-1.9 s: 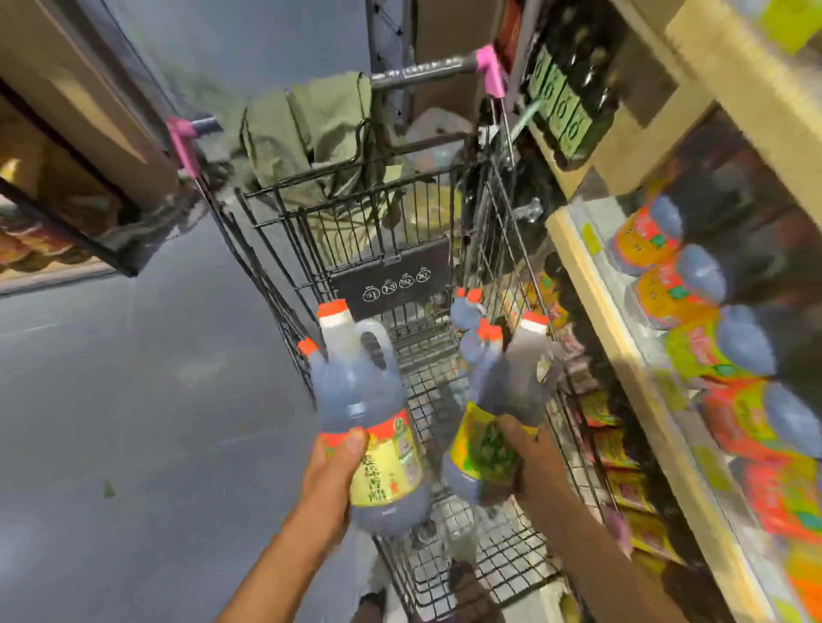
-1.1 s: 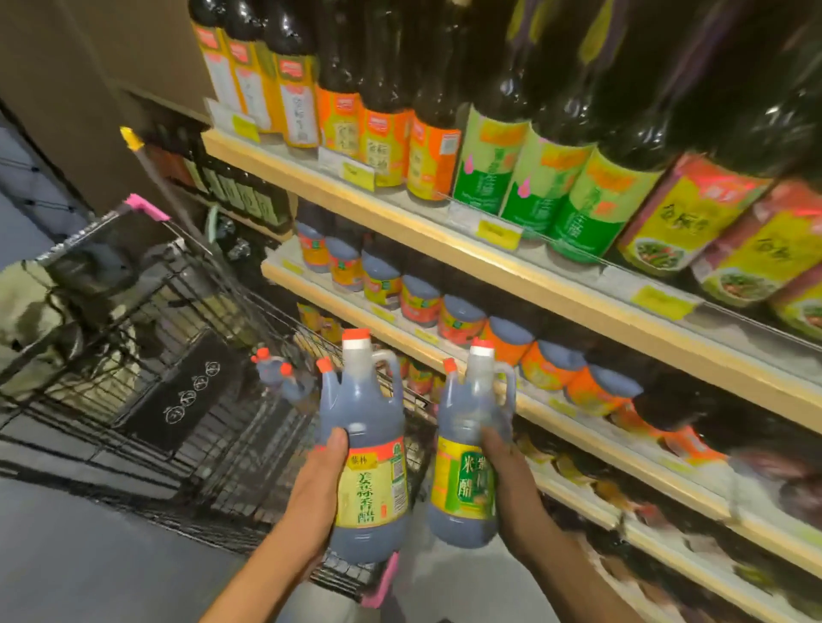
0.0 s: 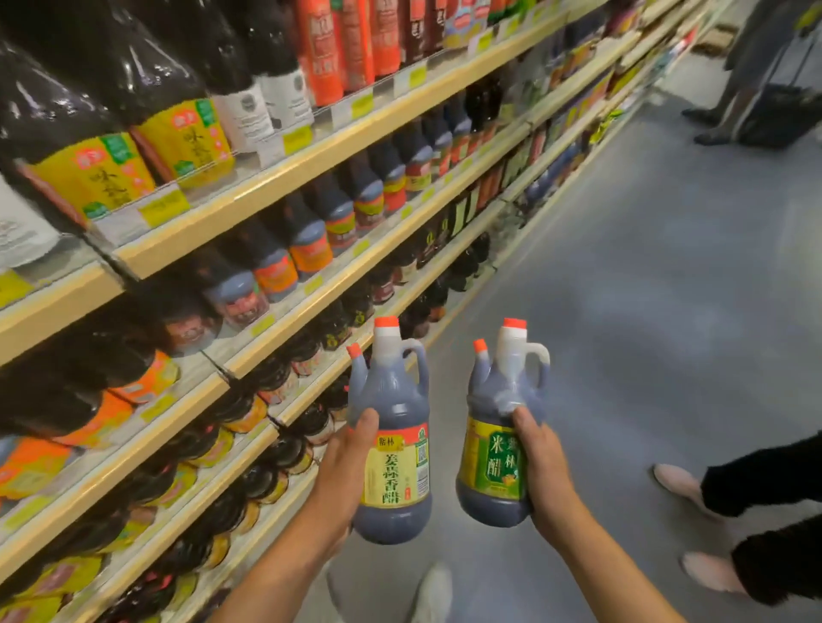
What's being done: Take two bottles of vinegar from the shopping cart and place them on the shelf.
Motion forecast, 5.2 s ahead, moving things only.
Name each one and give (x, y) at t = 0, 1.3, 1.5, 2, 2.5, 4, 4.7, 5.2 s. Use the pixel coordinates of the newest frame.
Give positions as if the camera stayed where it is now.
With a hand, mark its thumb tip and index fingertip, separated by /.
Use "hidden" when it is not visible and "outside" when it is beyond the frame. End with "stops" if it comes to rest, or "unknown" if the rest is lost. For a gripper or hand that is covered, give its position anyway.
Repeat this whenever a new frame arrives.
vinegar jug with pale yellow and red label: (390, 439) (700, 118) (726, 92) (749, 41) (774, 17) outside (671, 28) (657, 38)
vinegar jug with green and yellow label: (502, 433) (782, 149) (799, 121) (813, 55) outside outside (640, 16) (604, 28)
left hand: (378, 408)/(393, 405) (700, 101)/(700, 121) (727, 72)/(720, 97) (756, 19)/(738, 49) outside/(764, 26) outside/(684, 1) (670, 18)/(660, 31) (659, 20)/(640, 42)
right hand: (507, 412)/(491, 407) (809, 122)/(767, 159) (821, 96)/(784, 129) outside/(800, 66) outside/(819, 38) outside/(679, 8) (643, 10)/(629, 23) (611, 21)/(597, 32)

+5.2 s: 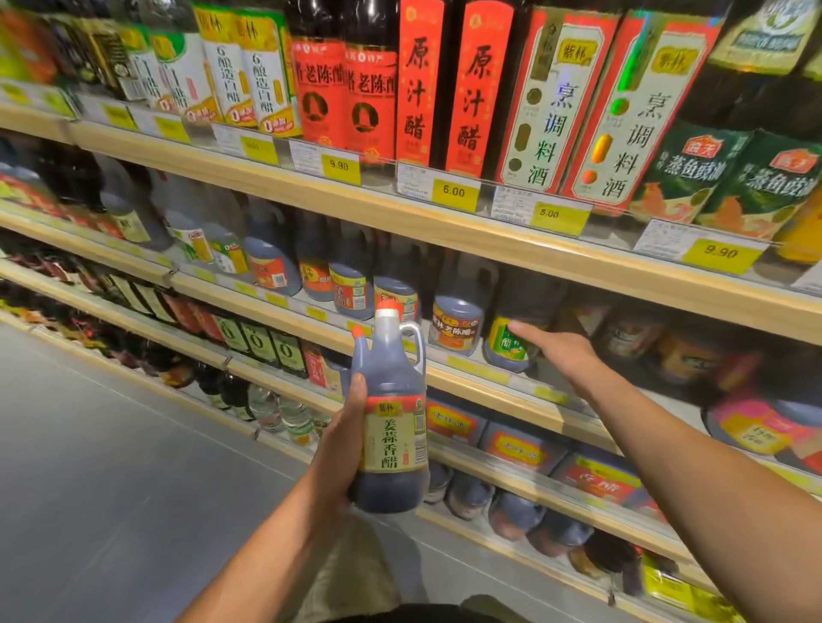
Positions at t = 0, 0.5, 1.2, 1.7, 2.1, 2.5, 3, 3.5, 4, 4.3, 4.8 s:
vinegar jug with pale yellow and red label: (389, 417) (420, 423) (555, 459) (586, 439) (594, 383) (575, 348) (557, 357) stops
left hand: (366, 367)/(404, 389) (418, 383)/(448, 402) (588, 431)/(608, 461) (606, 428)/(587, 440) (587, 384)/(596, 380) (557, 360)/(577, 333) (528, 373)/(534, 343) (558, 380)/(553, 338) (551, 387)/(538, 336) (375, 395)/(367, 348) outside/(5, 368)
right hand: (514, 320)/(531, 329) (521, 340)/(543, 349) (627, 486)/(600, 469) (639, 458)/(613, 453) (624, 390)/(618, 382) (593, 341)/(621, 366) (561, 364)/(575, 374) (602, 377)/(645, 353) (613, 434)/(634, 356) (439, 409)/(456, 339) (56, 381)/(102, 323)

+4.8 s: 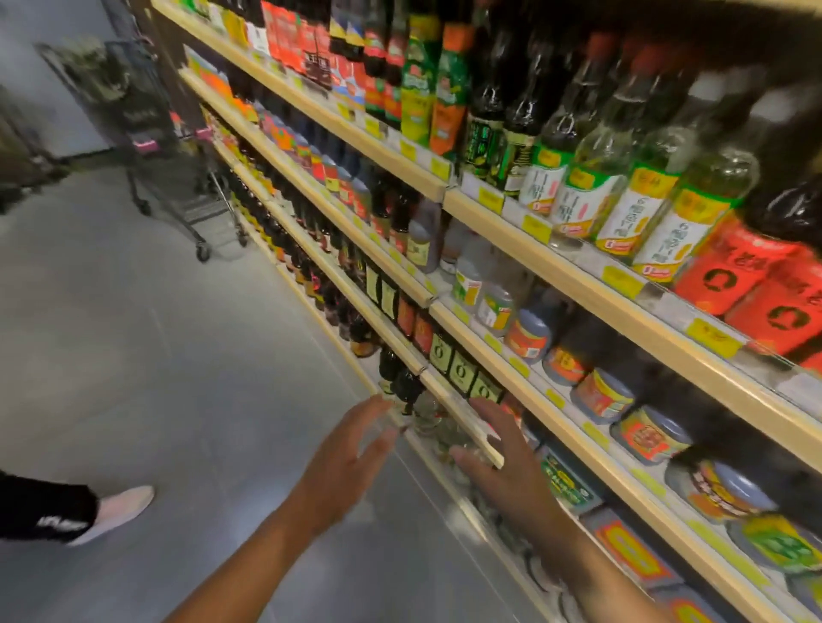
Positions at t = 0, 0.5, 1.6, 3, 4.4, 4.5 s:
vinegar jug with orange-yellow label: hidden (185, 137) (185, 137) (185, 137) (170, 127) (159, 116)
left hand: (394, 427)/(394, 395) (281, 298)/(283, 289) (106, 147)/(111, 152) (97, 78)/(102, 81) (128, 119)/(134, 116) (125, 111)/(132, 112)
right hand: (453, 446)/(469, 395) (327, 306)/(338, 278) (172, 154)/(174, 143) (144, 85)/(150, 84) (161, 109)/(164, 114) (152, 96)/(154, 100)

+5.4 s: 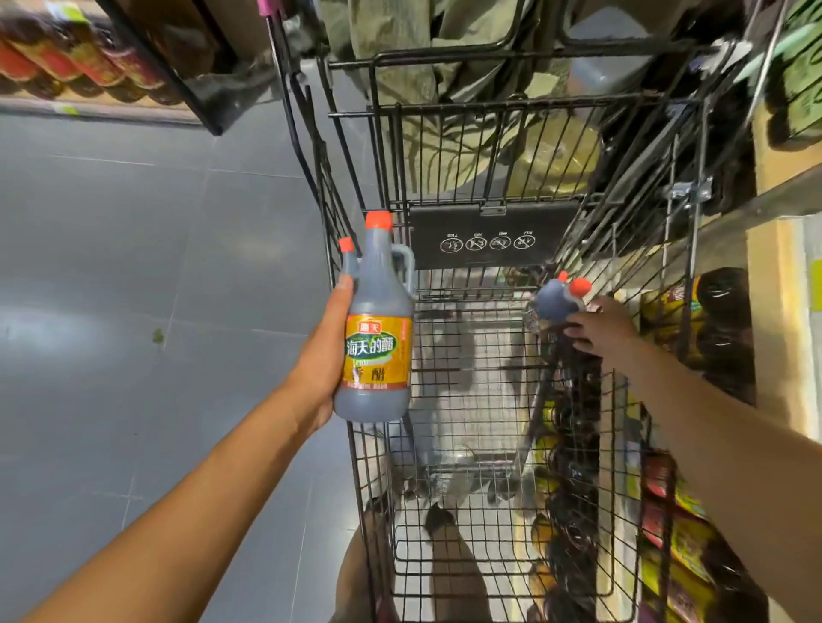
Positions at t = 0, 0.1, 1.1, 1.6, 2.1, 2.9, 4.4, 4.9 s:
vinegar jug with orange-yellow label: (375, 328) (374, 327) (367, 324) (364, 321) (366, 328) (288, 421) hidden hidden
vinegar jug with dark red-brown label: (557, 303) (557, 301) (502, 431) (503, 430) (509, 407) (602, 476) hidden hidden
left hand: (354, 275)/(394, 311) (351, 276)/(391, 308) (334, 284)/(388, 311) (328, 287)/(381, 307) (327, 285)/(384, 311) (73, 330)/(294, 488) unknown
right hand: (571, 317)/(574, 303) (565, 319)/(563, 312) (508, 451)/(515, 459) (472, 459)/(493, 425) (475, 422)/(517, 390) outside/(598, 453) unknown

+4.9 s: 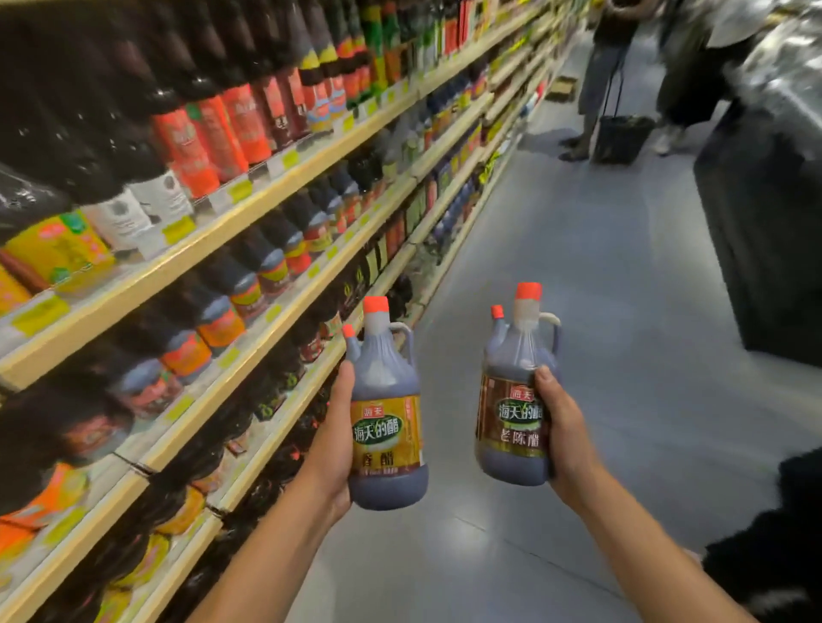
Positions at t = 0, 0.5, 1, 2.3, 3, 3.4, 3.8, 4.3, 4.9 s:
vinegar jug with orange-yellow label: (385, 414) (453, 286) (499, 203) (542, 106) (544, 83) (531, 66) (518, 67) (516, 73) (514, 74)
vinegar jug with dark red-brown label: (518, 394) (539, 285) (565, 210) (582, 98) (575, 74) (556, 57) (533, 55) (523, 58) (510, 65)
left hand: (356, 363)/(393, 376) (442, 245)/(457, 268) (494, 177)/(511, 199) (536, 91)/(544, 105) (539, 69)/(544, 81) (526, 53)/(531, 66) (511, 52)/(510, 66) (508, 61)/(506, 73) (505, 67)/(508, 71)
right hand: (524, 373)/(501, 373) (545, 272)/(528, 294) (570, 197)/(560, 225) (587, 93)/(581, 108) (577, 71)/(572, 84) (556, 55)/(553, 67) (531, 52)/(525, 67) (523, 51)/(509, 73) (508, 64)/(497, 79)

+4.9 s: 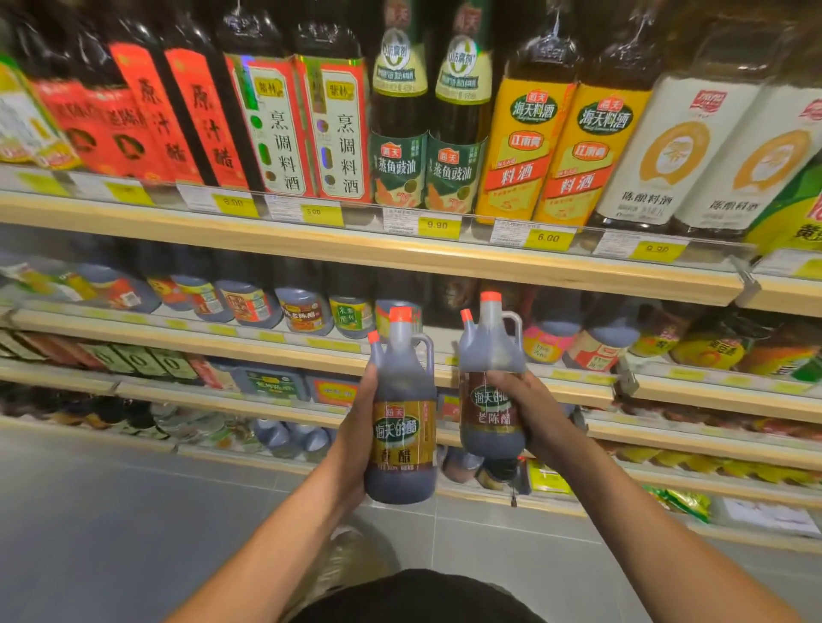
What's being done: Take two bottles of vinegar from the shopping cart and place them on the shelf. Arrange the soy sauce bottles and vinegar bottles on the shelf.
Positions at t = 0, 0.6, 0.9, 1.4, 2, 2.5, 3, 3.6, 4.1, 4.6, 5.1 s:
vinegar jug with orange-yellow label: (401, 415) (357, 411) (341, 405) (364, 400) (465, 400) (506, 384) (504, 332) (500, 322) (501, 324) (495, 325) (495, 325)
vinegar jug with dark red-brown label: (492, 383) (457, 315) (445, 314) stops
left hand: (378, 365)/(428, 386) (327, 370)/(368, 381) (310, 367)/(351, 369) (334, 361)/(372, 368) (446, 349)/(486, 375) (529, 378)/(510, 372) (507, 324)/(484, 314) (470, 355)/(483, 330) (478, 351)/(480, 326) (458, 344)/(459, 309) (451, 336)/(454, 342)
right hand: (481, 377)/(477, 370) (449, 308)/(465, 319) (439, 317)/(460, 322) (448, 321)/(463, 321) (499, 392)/(491, 382) (499, 401)/(502, 379) (491, 345)/(519, 323) (481, 344)/(508, 333) (507, 342)/(513, 348) (520, 340)/(551, 306) (520, 323)/(542, 304)

